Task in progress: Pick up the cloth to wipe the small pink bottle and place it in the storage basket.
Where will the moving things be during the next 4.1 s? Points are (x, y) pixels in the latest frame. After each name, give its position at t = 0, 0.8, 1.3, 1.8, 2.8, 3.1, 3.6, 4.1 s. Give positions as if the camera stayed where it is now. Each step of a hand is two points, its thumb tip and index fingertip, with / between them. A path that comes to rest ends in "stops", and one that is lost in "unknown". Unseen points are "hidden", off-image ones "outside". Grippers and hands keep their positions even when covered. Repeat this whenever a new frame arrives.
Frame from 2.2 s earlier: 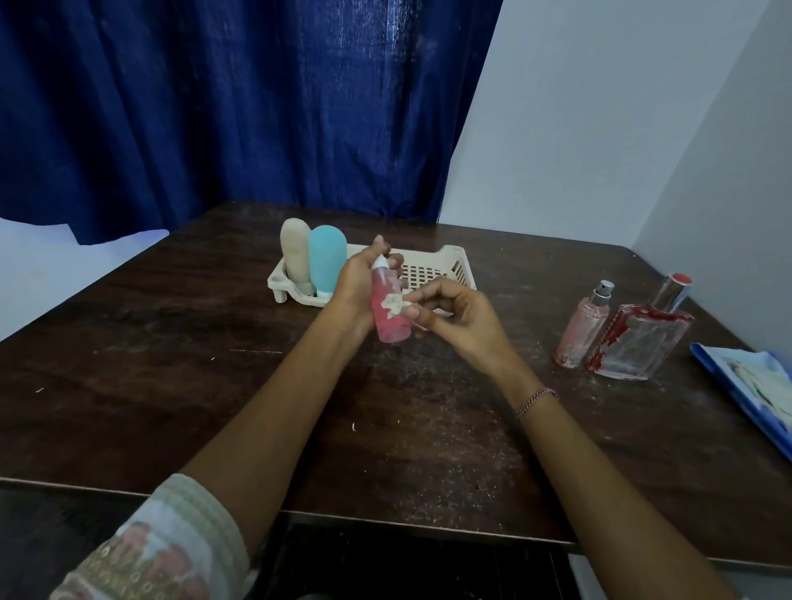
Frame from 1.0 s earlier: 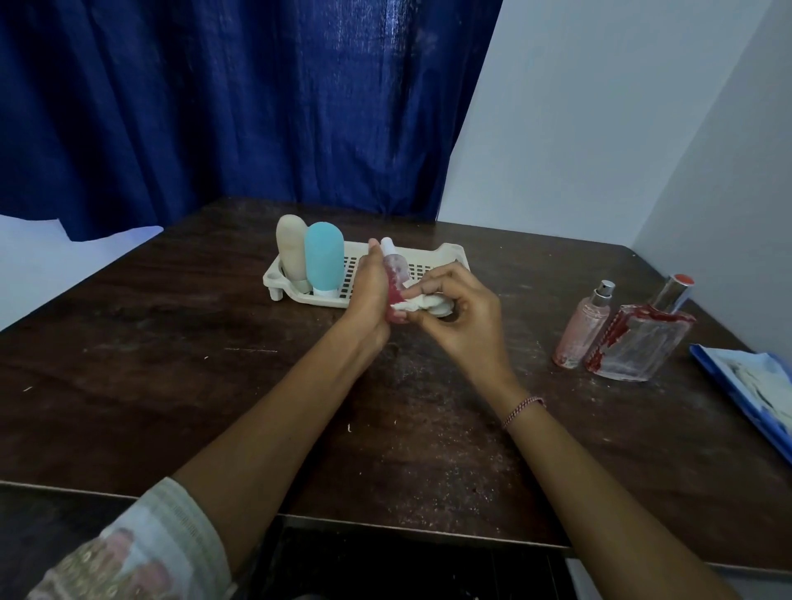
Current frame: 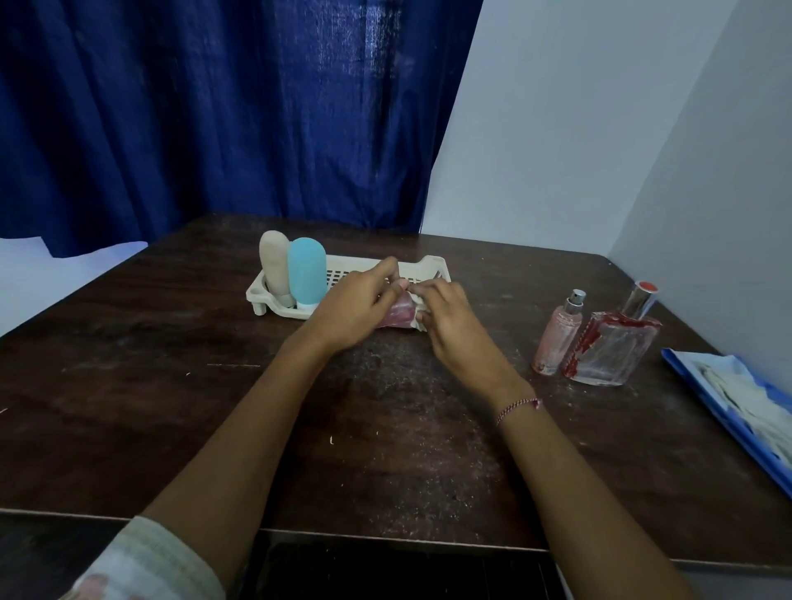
small pink spray bottle with white nozzle: (402, 312) (409, 303) (414, 296) (415, 284) (395, 277) (391, 282) (390, 293) (370, 262)
crumpled white cloth: (418, 304) (444, 288) (461, 282) (440, 279) (389, 342) (392, 367) stops
left hand: (406, 279)/(400, 286) (432, 304)/(417, 278) (432, 312)/(421, 290) (422, 273)/(426, 289) (389, 245)/(411, 265) (386, 251)/(404, 258) (385, 260)/(399, 265) (354, 260)/(356, 246)
right hand: (417, 313)/(409, 283) (456, 279)/(431, 280) (449, 280)/(431, 266) (438, 287)/(440, 265) (392, 340)/(385, 319) (394, 364)/(380, 350) (385, 314)/(388, 294) (352, 278)/(369, 260)

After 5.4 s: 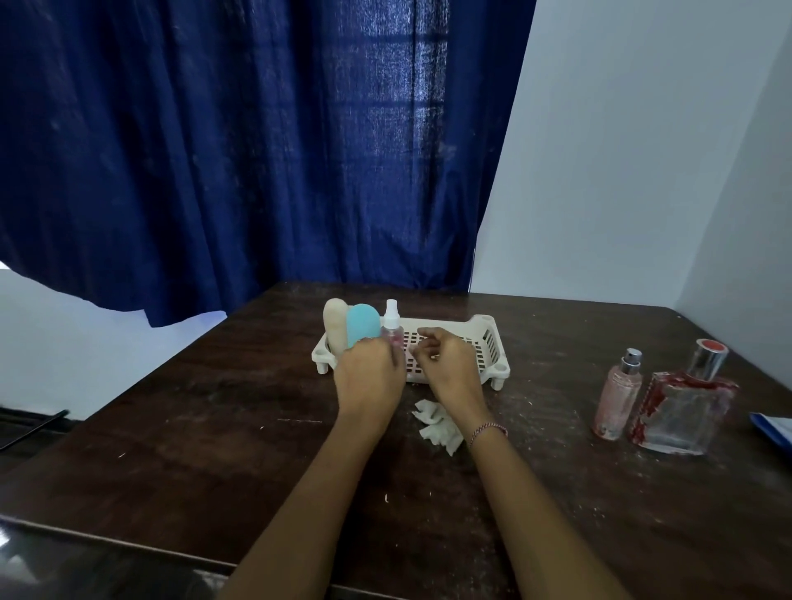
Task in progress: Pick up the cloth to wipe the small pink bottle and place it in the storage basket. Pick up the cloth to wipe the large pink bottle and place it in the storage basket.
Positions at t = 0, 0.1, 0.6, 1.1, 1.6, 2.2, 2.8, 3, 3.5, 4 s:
tall pink bottle with silver nozzle: (618, 398) (618, 398) (618, 398) (594, 389) (453, 357) (438, 364) (439, 374) (440, 374) (442, 379) (441, 371)
crumpled white cloth: (438, 427) (438, 427) (438, 427) (438, 427) (438, 427) (440, 427) (456, 349) (453, 350) (448, 361) (442, 412)
left hand: (394, 332)/(386, 352) (412, 335)/(404, 346) (596, 366)/(593, 331) (580, 353)/(587, 344) (463, 320)/(458, 308) (449, 326)/(442, 321) (451, 323)/(444, 332) (451, 322)/(440, 330) stops
right hand: (416, 345)/(421, 329) (427, 342)/(428, 328) (637, 353)/(617, 314) (606, 353)/(587, 334) (467, 320)/(463, 298) (439, 440)/(427, 407) (457, 355)/(452, 340) (452, 364)/(448, 344) (452, 374)/(445, 360) (444, 411)/(440, 398)

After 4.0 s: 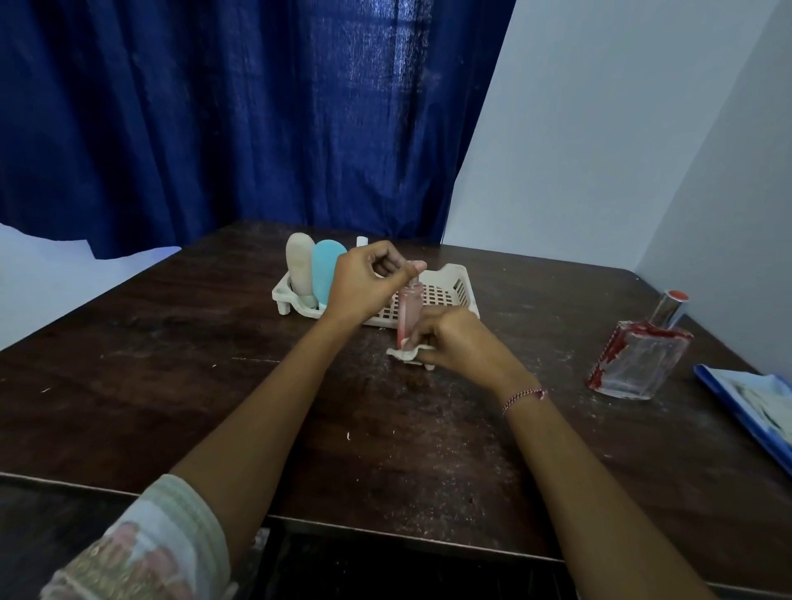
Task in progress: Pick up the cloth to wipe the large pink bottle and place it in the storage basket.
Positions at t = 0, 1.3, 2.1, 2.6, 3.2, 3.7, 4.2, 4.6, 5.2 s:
crumpled white cloth: (408, 355) (418, 296) (427, 293) (420, 304) (416, 315) (415, 301) (410, 302) (422, 292) (417, 302)
left hand: (422, 262)/(410, 269) (423, 269)/(423, 269) (423, 269)/(435, 259) (419, 268)/(432, 258) (421, 273)/(429, 260) (421, 272)/(432, 260) (419, 271)/(434, 261) (421, 272)/(436, 262) (425, 267)/(440, 263)
right hand: (410, 354)/(407, 341) (422, 301)/(418, 288) (429, 298)/(432, 281) (427, 308)/(421, 295) (416, 321)/(413, 306) (427, 306)/(415, 290) (423, 305)/(411, 289) (435, 297)/(426, 278) (427, 301)/(421, 284)

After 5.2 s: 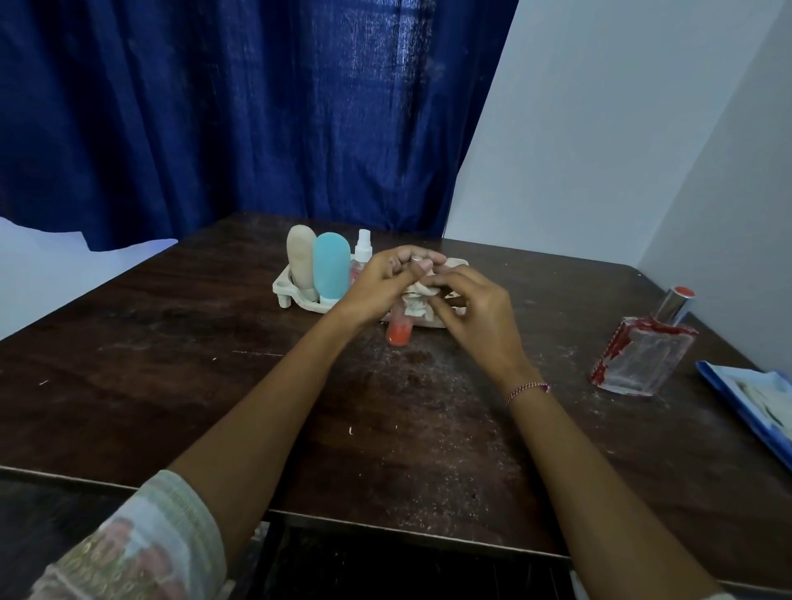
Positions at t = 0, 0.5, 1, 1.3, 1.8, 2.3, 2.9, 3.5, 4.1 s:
tall pink bottle with silver nozzle: (402, 312) (407, 319) (405, 317) (404, 312) (402, 311) (402, 307) (400, 314) (399, 317) (386, 286)
crumpled white cloth: (420, 297) (413, 298) (416, 300) (429, 295) (425, 300) (414, 321) (424, 292) (418, 293) (404, 293)
left hand: (429, 261)/(443, 258) (426, 257)/(444, 259) (428, 259)/(449, 256) (426, 256)/(447, 255) (424, 257)/(444, 259) (424, 260)/(435, 252) (421, 257)/(428, 247) (423, 263)/(426, 257) (402, 223)/(405, 216)
right hand: (430, 296)/(424, 278) (424, 297)/(417, 280) (428, 294)/(419, 278) (437, 293)/(432, 280) (435, 296)/(428, 282) (422, 312)/(414, 301) (434, 287)/(424, 273) (428, 291)/(421, 278) (410, 288)/(406, 272)

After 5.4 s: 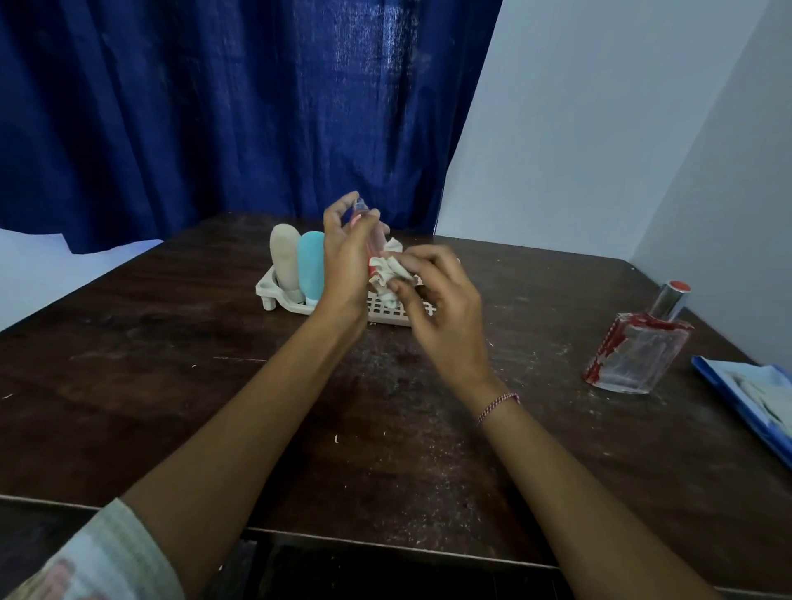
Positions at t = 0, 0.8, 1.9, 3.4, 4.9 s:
tall pink bottle with silver nozzle: (370, 236) (390, 248) (420, 287) (417, 289) (418, 279)
crumpled white cloth: (390, 273) (403, 275) (458, 251) (446, 280) (453, 263)
left hand: (374, 213)/(361, 198) (379, 210)/(393, 219) (432, 248)/(424, 259) (436, 299)/(422, 277) (427, 290)/(428, 268)
right hand: (395, 277)/(395, 249) (402, 279)/(409, 253) (477, 255)/(469, 225) (441, 293)/(433, 268) (451, 271)/(433, 259)

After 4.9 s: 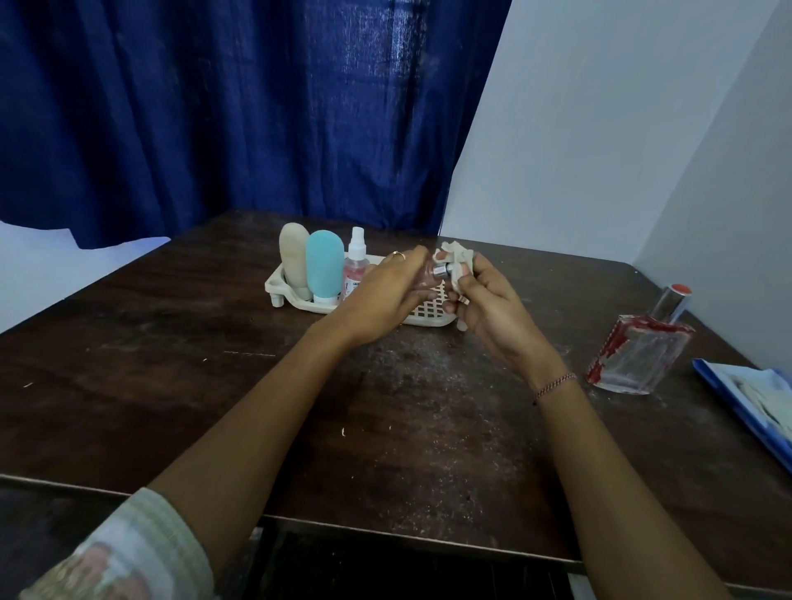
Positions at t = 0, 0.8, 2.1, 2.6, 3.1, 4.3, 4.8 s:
tall pink bottle with silver nozzle: (423, 278) (424, 265) (385, 228) (394, 241) (416, 252) (402, 270) (393, 277)
crumpled white cloth: (458, 264) (447, 249) (411, 258) (399, 348) (398, 369) stops
left hand: (432, 290)/(433, 268) (432, 232)/(448, 233) (357, 193)/(389, 205) (398, 208)/(408, 218) (423, 237)/(427, 234) (399, 290)/(401, 282) (371, 288)/(371, 269)
right hand: (456, 271)/(439, 260) (442, 262)/(442, 236) (426, 267)/(423, 247) (403, 353)/(397, 336) (407, 296)/(429, 278) (403, 289)/(414, 262) (389, 298)/(401, 265)

